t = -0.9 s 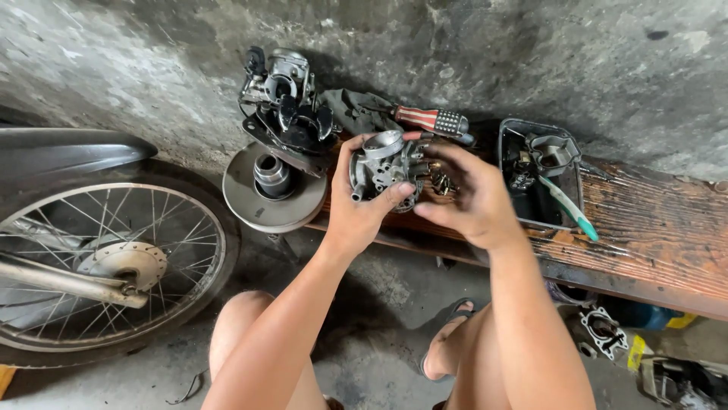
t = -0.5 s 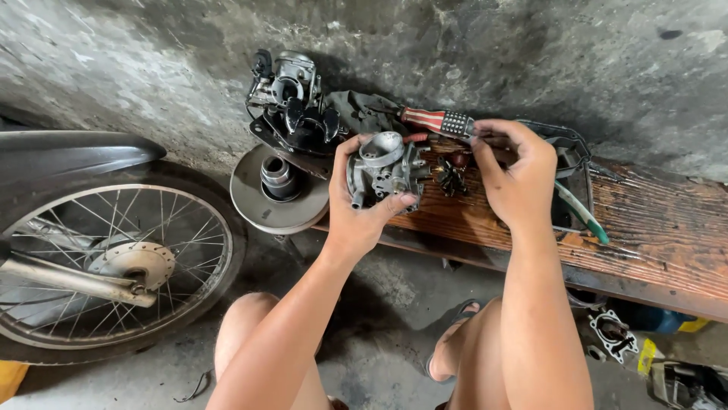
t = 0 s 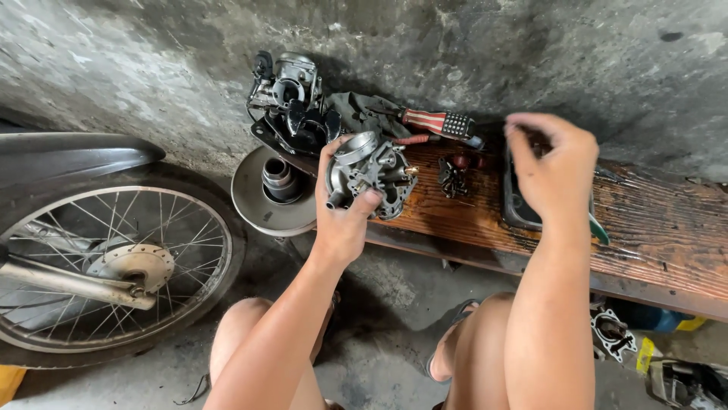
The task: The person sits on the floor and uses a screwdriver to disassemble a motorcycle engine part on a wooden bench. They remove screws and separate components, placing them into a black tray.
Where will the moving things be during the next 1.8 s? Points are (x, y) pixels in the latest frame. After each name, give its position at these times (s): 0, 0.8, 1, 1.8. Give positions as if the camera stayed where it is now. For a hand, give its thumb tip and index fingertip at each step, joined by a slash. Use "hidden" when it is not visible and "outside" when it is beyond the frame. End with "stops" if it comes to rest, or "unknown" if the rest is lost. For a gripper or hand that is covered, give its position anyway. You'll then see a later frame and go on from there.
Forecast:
silver carburetor body: (371, 177) (378, 175) (381, 172) (406, 184)
gray-handled screwdriver: hidden (479, 128) (470, 117) (549, 180)
left hand: (379, 195)/(354, 140) (397, 203)/(362, 143) (407, 200)/(367, 142) (439, 216)/(395, 152)
right hand: (515, 132)/(513, 117) (481, 143)/(480, 120) (494, 129)/(488, 115) (605, 165)/(598, 166)

